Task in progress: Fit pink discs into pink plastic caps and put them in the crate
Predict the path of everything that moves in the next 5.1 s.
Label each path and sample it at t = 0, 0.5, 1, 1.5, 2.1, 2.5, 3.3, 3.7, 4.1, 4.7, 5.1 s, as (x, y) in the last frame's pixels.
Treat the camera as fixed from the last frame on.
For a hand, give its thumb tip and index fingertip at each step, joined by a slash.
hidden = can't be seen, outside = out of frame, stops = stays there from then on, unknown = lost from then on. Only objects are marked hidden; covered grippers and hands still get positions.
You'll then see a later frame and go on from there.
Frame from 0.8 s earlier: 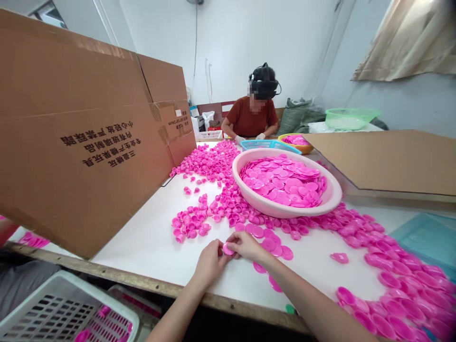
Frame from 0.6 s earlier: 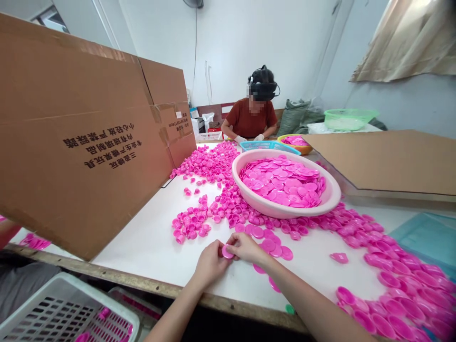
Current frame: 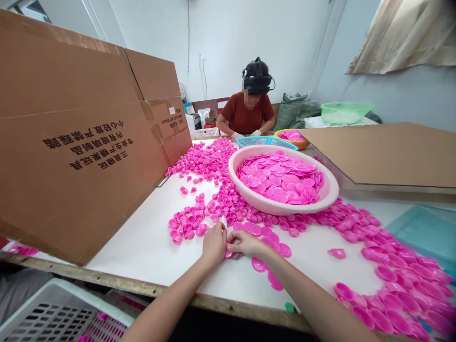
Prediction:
pink plastic disc: (229, 250) (229, 252) outside hidden hidden hidden hidden hidden hidden hidden hidden
pink plastic cap: (228, 254) (229, 255) outside hidden hidden hidden hidden hidden hidden hidden hidden
pink plastic disc: hidden hidden (237, 231) (239, 229) (237, 228) (231, 235) (229, 241) (233, 241) (231, 243) hidden hidden
pink plastic cap: hidden hidden hidden (203, 230) (217, 230) (226, 244) (228, 245) (232, 245) (230, 248) hidden hidden
left hand: (225, 230)/(225, 232) (228, 231)/(227, 234) (94, 324)/(89, 323) (204, 232)/(200, 231) (218, 235)/(218, 232) (227, 249)/(227, 244) (227, 219)/(225, 228) (228, 222)/(227, 224) (230, 226)/(228, 229) (104, 310)/(107, 303) (200, 227)/(198, 224)
right hand: (224, 249)/(227, 245) (222, 251)/(225, 247) (238, 232)/(235, 230) (238, 230)/(235, 228) (242, 222)/(237, 222) (232, 230)/(229, 230) (227, 238)/(231, 238) (231, 242)/(234, 240) (230, 244)/(234, 245) (235, 233)/(233, 232) (238, 227)/(235, 228)

